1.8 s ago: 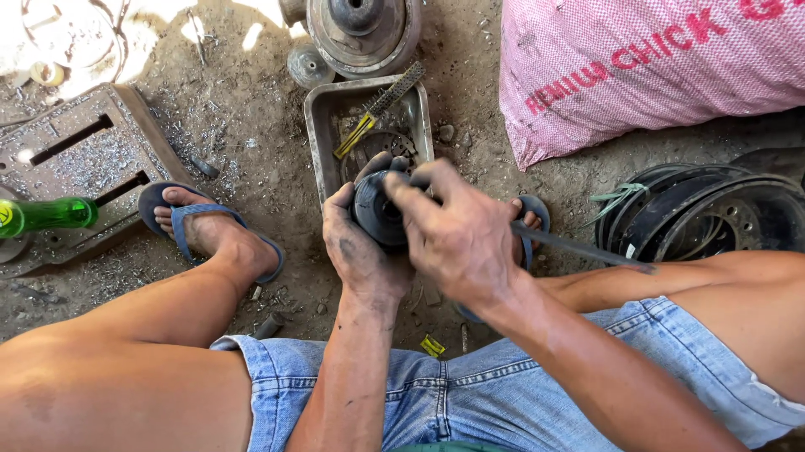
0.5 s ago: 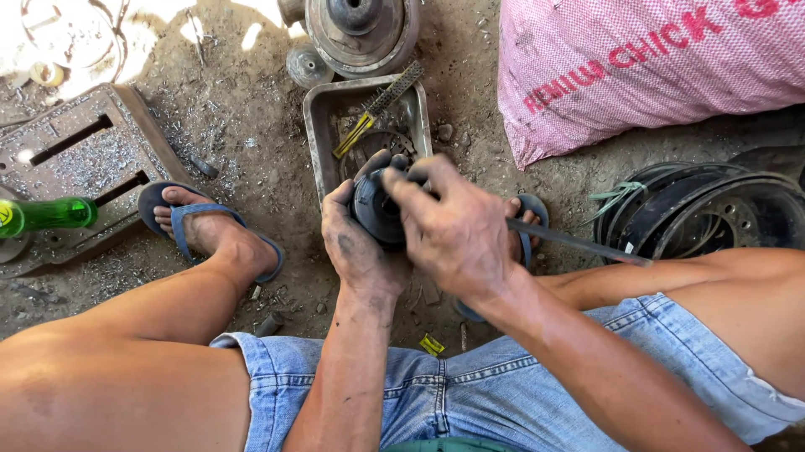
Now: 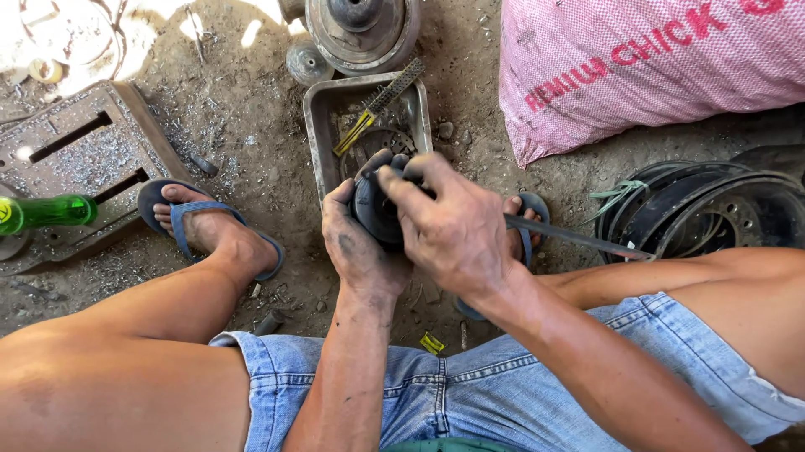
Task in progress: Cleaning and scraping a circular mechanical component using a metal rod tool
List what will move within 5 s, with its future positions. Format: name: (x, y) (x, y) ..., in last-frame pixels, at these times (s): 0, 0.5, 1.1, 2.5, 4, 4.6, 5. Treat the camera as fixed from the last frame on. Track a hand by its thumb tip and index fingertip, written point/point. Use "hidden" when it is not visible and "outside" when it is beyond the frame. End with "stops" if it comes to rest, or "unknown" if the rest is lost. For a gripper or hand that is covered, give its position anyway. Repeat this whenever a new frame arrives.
long thin metal blade: (513, 222) (507, 221) (513, 228) (516, 234) (515, 235) (517, 230) (511, 241)
left hand: (358, 164)/(386, 164) (349, 160)/(381, 157) (351, 164)/(380, 158) (351, 189)/(386, 169) (351, 184)/(382, 156) (358, 170)/(382, 161) (354, 173)/(385, 154)

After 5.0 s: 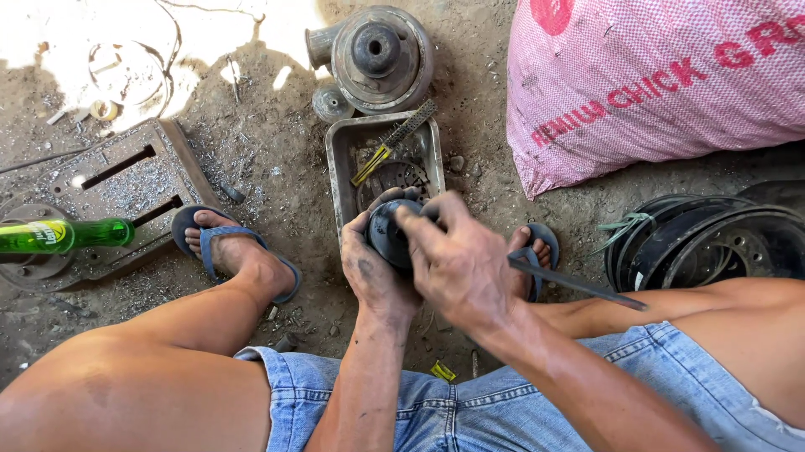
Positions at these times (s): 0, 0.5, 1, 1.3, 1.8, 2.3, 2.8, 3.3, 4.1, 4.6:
black round pulley with center hole: (401, 234) (402, 231) (403, 233) (404, 233) (401, 230) (398, 232) (396, 231) (396, 232) (396, 229) (413, 250)
long thin metal blade: (517, 264) (521, 251) (522, 248) (524, 251) (524, 253) (521, 257) (512, 262) (512, 261) (512, 261) (580, 206)
left hand: (374, 200)/(401, 184) (381, 199)/(402, 185) (382, 199)/(408, 185) (375, 207)/(403, 187) (375, 199)/(399, 188) (375, 191)/(400, 184) (376, 187)/(399, 185) (381, 182)/(399, 179) (364, 207)/(397, 184) (355, 220)/(414, 188)
right hand: (409, 226)/(399, 220) (414, 214)/(403, 208) (411, 213)/(400, 208) (413, 213)/(404, 206) (418, 216)/(407, 207) (416, 221)/(402, 211) (406, 227)/(398, 220) (407, 229)/(396, 222) (407, 233)/(394, 229) (520, 154)/(519, 130)

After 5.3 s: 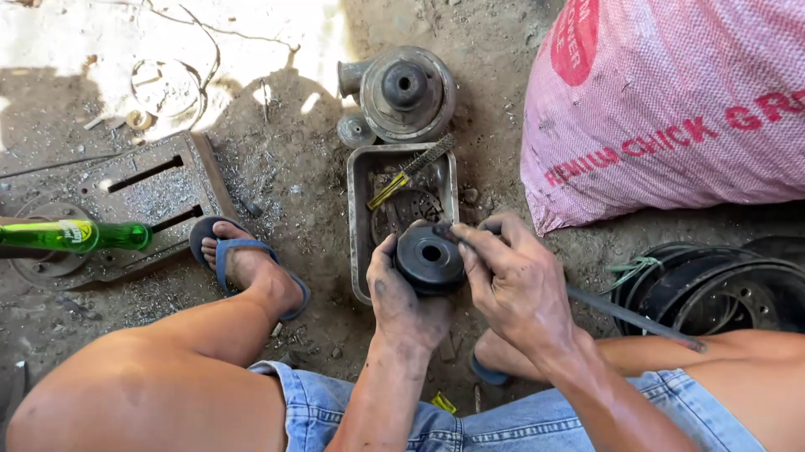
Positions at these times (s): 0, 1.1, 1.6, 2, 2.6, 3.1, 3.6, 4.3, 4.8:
black round pulley with center hole: (430, 257) (416, 264) stops
long thin metal blade: (570, 290) (539, 301) (527, 309) (543, 296) (539, 292) (537, 306) (529, 307) (537, 294) (531, 305)
right hand: (465, 249)/(453, 229) (438, 255)/(426, 251) (428, 263)/(418, 259) (437, 252)/(428, 243) (439, 248)/(429, 240) (436, 255)/(424, 249) (429, 262)/(421, 255) (437, 251)/(427, 244) (430, 259)/(421, 249)

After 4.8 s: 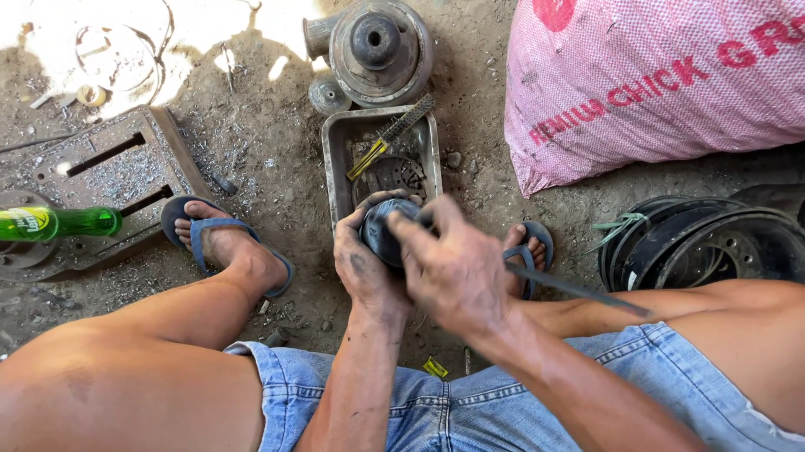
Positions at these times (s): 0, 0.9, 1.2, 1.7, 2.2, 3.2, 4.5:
black round pulley with center hole: (394, 232) (398, 232) (397, 231) (401, 230) (398, 232) (407, 247) (398, 244)
long thin metal blade: (513, 269) (521, 252) (523, 255) (525, 251) (529, 244) (546, 255) (533, 261)
right hand: (406, 226)/(396, 216) (414, 216)/(400, 207) (410, 218)/(399, 211) (414, 212)/(403, 206) (410, 212)/(396, 206) (433, 237)/(413, 213) (415, 244)/(398, 218)

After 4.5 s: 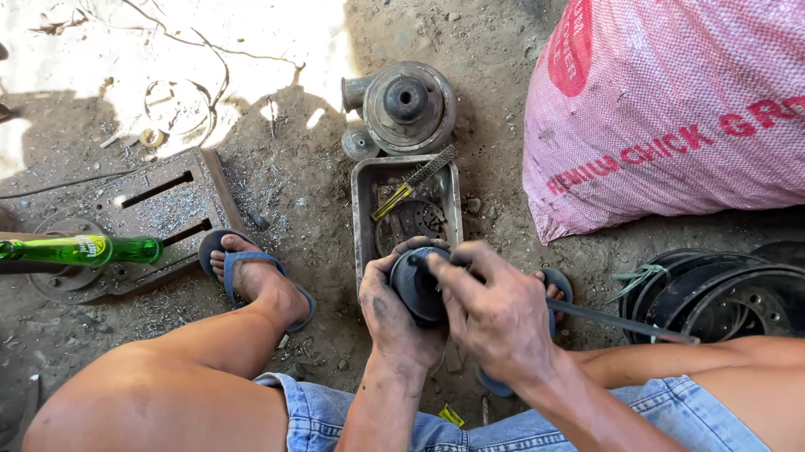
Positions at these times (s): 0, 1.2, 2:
black round pulley with center hole: (424, 284) (397, 263) (413, 266)
long thin metal blade: (553, 305) (573, 232) (579, 270)
left hand: (395, 260)/(422, 242) (360, 250)/(380, 229) (377, 237)/(398, 230)
right hand: (441, 285)/(427, 260) (486, 223)/(482, 223) (475, 251)/(461, 237)

